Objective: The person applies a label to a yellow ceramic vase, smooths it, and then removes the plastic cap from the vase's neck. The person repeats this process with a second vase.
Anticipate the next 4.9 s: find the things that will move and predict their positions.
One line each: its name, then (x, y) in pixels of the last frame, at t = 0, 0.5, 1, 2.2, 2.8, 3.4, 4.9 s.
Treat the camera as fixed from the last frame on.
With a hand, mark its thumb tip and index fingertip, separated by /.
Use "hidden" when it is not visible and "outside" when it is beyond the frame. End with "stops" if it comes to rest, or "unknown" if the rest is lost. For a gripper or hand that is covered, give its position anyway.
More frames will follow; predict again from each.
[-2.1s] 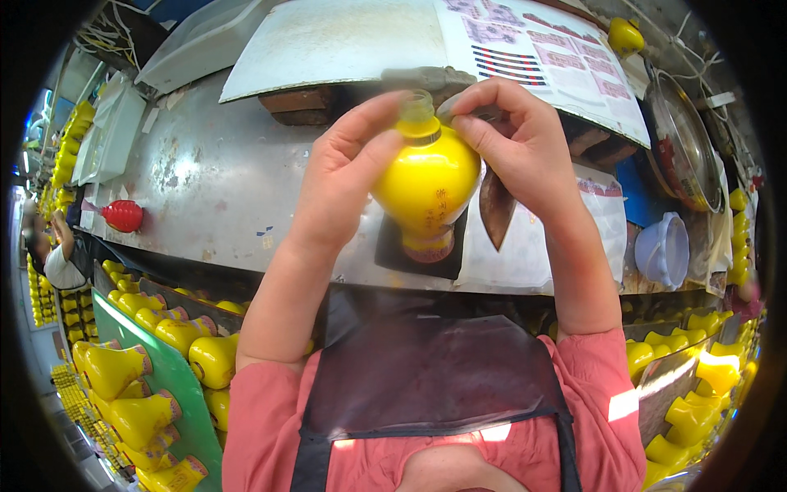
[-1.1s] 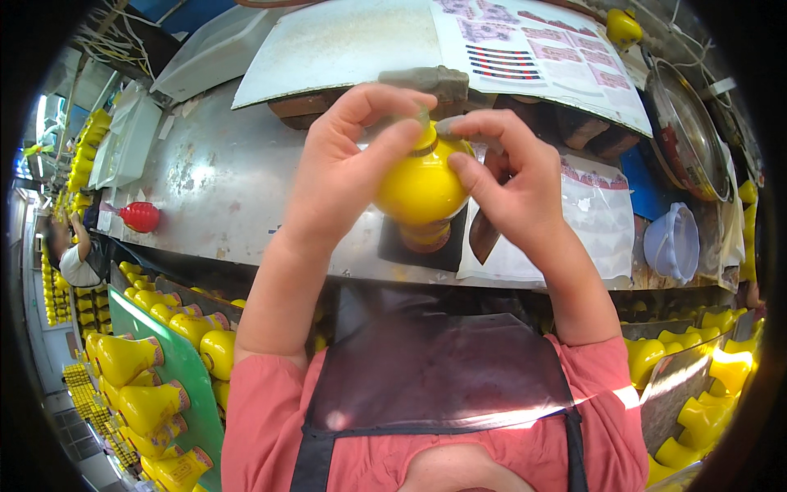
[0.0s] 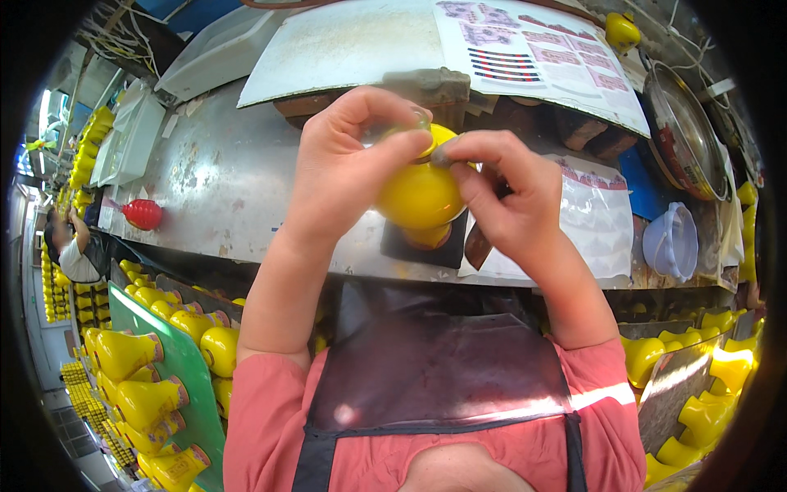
yellow vase with neck band and red lettering: (421, 187) (426, 176) (419, 174) (418, 175) (418, 180) (417, 170) (417, 172)
brown leaf-shaped scraper: (481, 231) (491, 204) (484, 191) (482, 198) (474, 225) (485, 210) (490, 214)
small grey wiping cloth: (443, 155) (486, 100) (476, 81) hidden (429, 135) (439, 120) (431, 114)
left hand: (419, 139)/(415, 121) (417, 132)/(424, 100) (411, 131)/(420, 93) (405, 126)/(423, 95) (425, 112)/(422, 101) (408, 111)/(403, 97) (406, 115)/(409, 101)
right hand: (461, 168)/(447, 157) (457, 134)/(451, 121) (440, 122)/(447, 119) (435, 129)/(449, 116) (449, 150)/(432, 140) (455, 150)/(442, 130) (455, 137)/(442, 119)

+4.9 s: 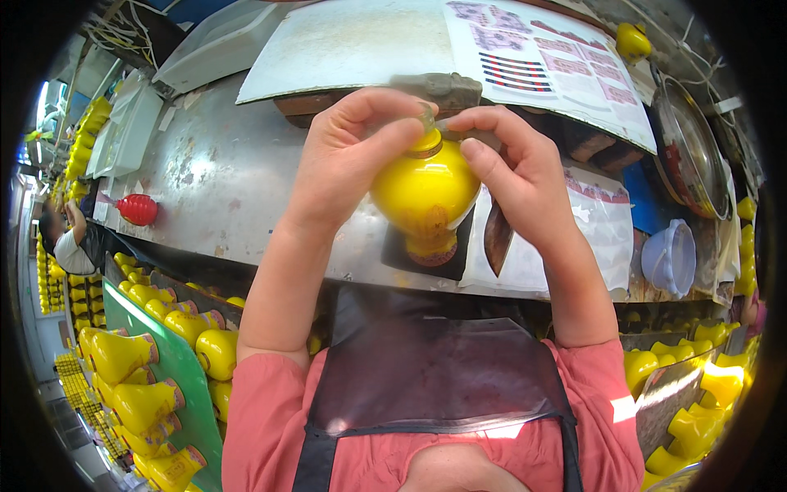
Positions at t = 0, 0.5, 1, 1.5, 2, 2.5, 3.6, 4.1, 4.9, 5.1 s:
yellow vase with neck band and red lettering: (425, 187) (427, 185) (438, 182) (433, 186) (459, 189) (466, 197) (190, 446) (183, 437) stops
brown leaf-shaped scraper: (498, 234) (491, 248) (507, 219) (478, 256) (543, 210) (515, 177) (450, 148) (456, 122) (472, 169) (500, 225)
small grey wiping cloth: (443, 125) (445, 140) (434, 144) (424, 148) (460, 114) hidden (366, 138) (393, 116) (406, 156) (424, 188)
left hand: (417, 126)/(421, 111) (418, 124)/(423, 96) (409, 145)/(424, 98) (396, 132)/(410, 92) (408, 154)/(402, 93) (443, 156)/(446, 128) (147, 491)/outside (145, 468)/(156, 474) (130, 458)/(120, 464) (110, 332)/(89, 332)
right hand: (467, 152)/(454, 132) (465, 181)/(449, 153) (466, 127)/(449, 115) (450, 176)/(435, 160) (467, 95)/(442, 107) (495, 116)/(474, 121) (366, 86)/(356, 117) (386, 77)/(379, 100) (405, 122)/(400, 140) (427, 159)/(420, 174)

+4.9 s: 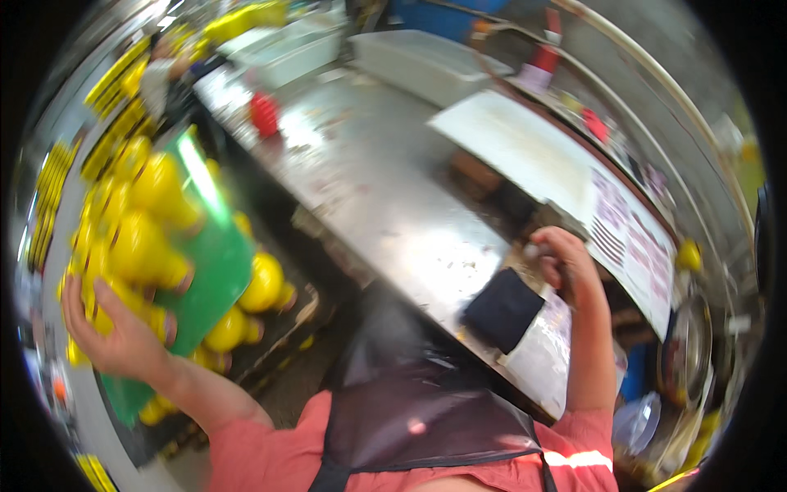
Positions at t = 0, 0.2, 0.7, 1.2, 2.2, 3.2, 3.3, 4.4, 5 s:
plain yellow vase: hidden hidden hidden hidden (621, 422) (536, 266) (536, 266) (530, 256) (537, 259)
brown leaf-shaped scraper: (566, 283) (569, 322) (595, 404) (605, 429) (621, 490) (530, 334) (530, 334) (549, 401) hidden
small grey wiping cloth: (534, 251) (541, 276) hidden hidden hidden hidden hidden hidden (537, 397)
pink patterned label strip: hidden hidden hidden hidden hidden (615, 325) (615, 325) (606, 360) (569, 375)
left hand: (94, 278)/(76, 271) (268, 165)/(253, 139) (561, 179)/(569, 167) (605, 252)/(613, 246) (576, 413)/(650, 360) (540, 273)/(531, 236) (539, 273)/(530, 233) (516, 292)/(515, 253) (512, 302)/(515, 261)
right hand: (548, 231)/(536, 240) (554, 260)/(543, 267) (628, 365)/(630, 358) unknown

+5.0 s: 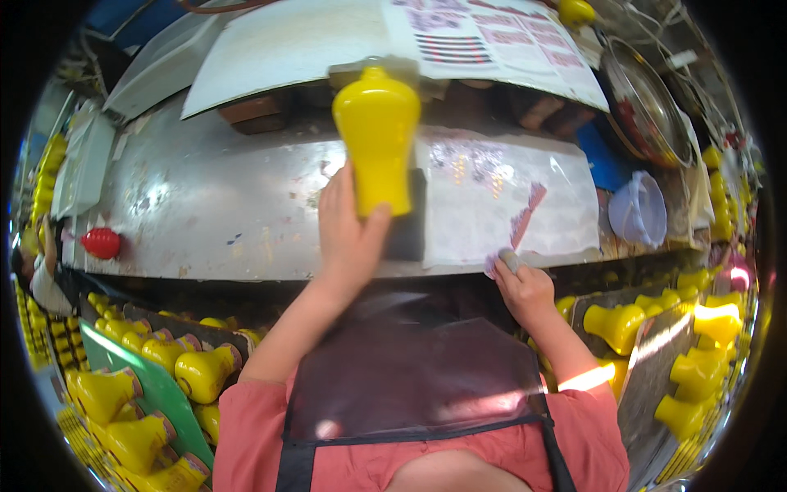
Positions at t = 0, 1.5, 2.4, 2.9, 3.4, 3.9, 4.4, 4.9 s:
brown leaf-shaped scraper: hidden (482, 240) (435, 241) hidden hidden hidden hidden (391, 182)
small grey wiping cloth: (508, 260) hidden hidden (437, 215) (435, 221) (438, 214) (439, 216) hidden
pink patterned label strip: (523, 221) (370, 203) (383, 199) (386, 199) (384, 201) (384, 202) (384, 202) (378, 206)
left hand: (383, 206)/(349, 163) (348, 204)/(329, 183) (380, 208)/(352, 165) (378, 205)/(352, 168) (373, 204)/(352, 163) (374, 196)/(355, 157) (375, 198)/(356, 157) (376, 208)/(356, 158)
right hand: (497, 276)/(497, 256) (427, 206)/(436, 206) (402, 182)/(426, 145) (426, 236)/(410, 198) (423, 237)/(412, 197) (425, 233)/(415, 192) (427, 229)/(419, 193) (413, 187)/(405, 167)

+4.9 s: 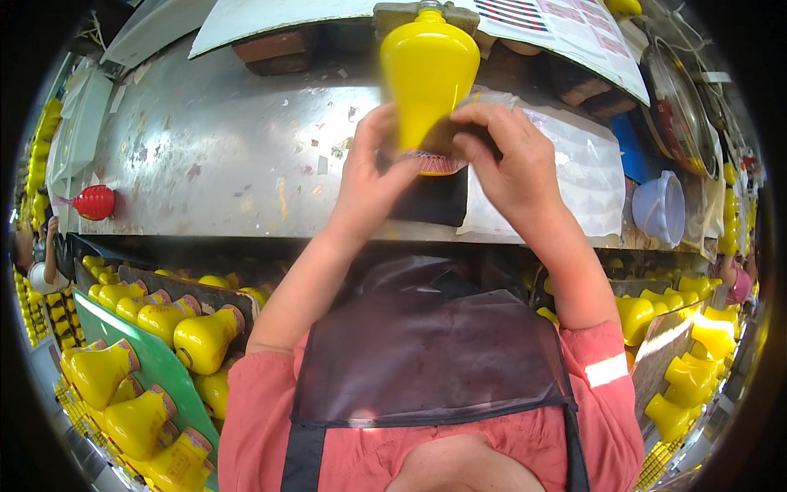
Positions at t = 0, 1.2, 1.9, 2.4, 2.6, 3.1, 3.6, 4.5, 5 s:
brown leaf-shaped scraper: (440, 138) (465, 260) (449, 267) (476, 134) (429, 145) (473, 229) (448, 218) (465, 225) (478, 204)
small grey wiping cloth: hidden (460, 208) (452, 206) hidden hidden hidden hidden hidden (478, 129)
left hand: (414, 164)/(395, 106) (403, 190)/(359, 136) (419, 204)/(402, 152) (420, 206)/(402, 151) (421, 208)/(400, 152) (423, 207)/(399, 148) (423, 202)/(396, 145) (424, 169)/(420, 110) (432, 161)/(400, 88)
right hand: (463, 146)/(460, 123) (466, 202)/(464, 154) (450, 216)/(463, 154) (474, 149)/(480, 123) (445, 158)/(435, 134) (474, 163)/(478, 131) (429, 169)/(472, 101) (430, 174)/(465, 101) (451, 154)/(477, 111)

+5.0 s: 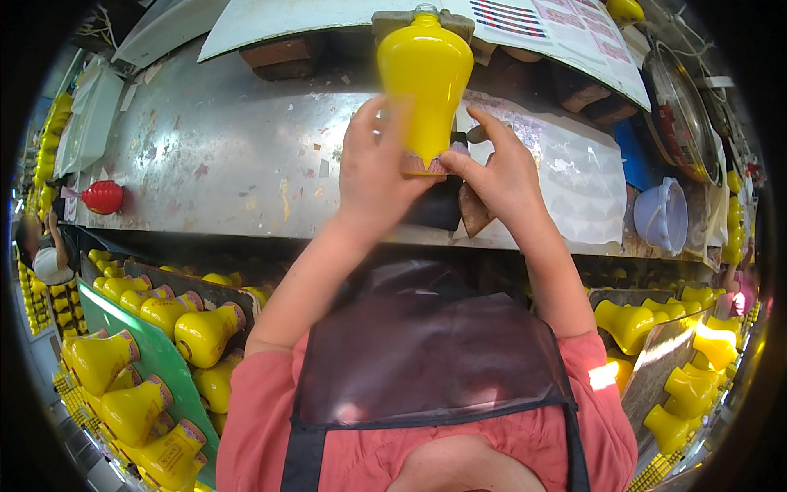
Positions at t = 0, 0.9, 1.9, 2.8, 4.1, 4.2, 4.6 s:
small grey wiping cloth: (476, 134) (464, 162) (464, 159) (465, 159) (464, 159) (465, 158) (471, 158)
left hand: (430, 166)/(397, 94) (421, 159)/(391, 109) (403, 154)/(386, 102) (409, 148)/(388, 99) (414, 152)/(389, 96) unknown
right hand: (448, 159)/(475, 117) (440, 160)/(448, 140) (444, 160)/(443, 124) (438, 160)/(439, 126) (441, 155)/(439, 128) (442, 154)/(439, 126) (475, 131)/(459, 124)

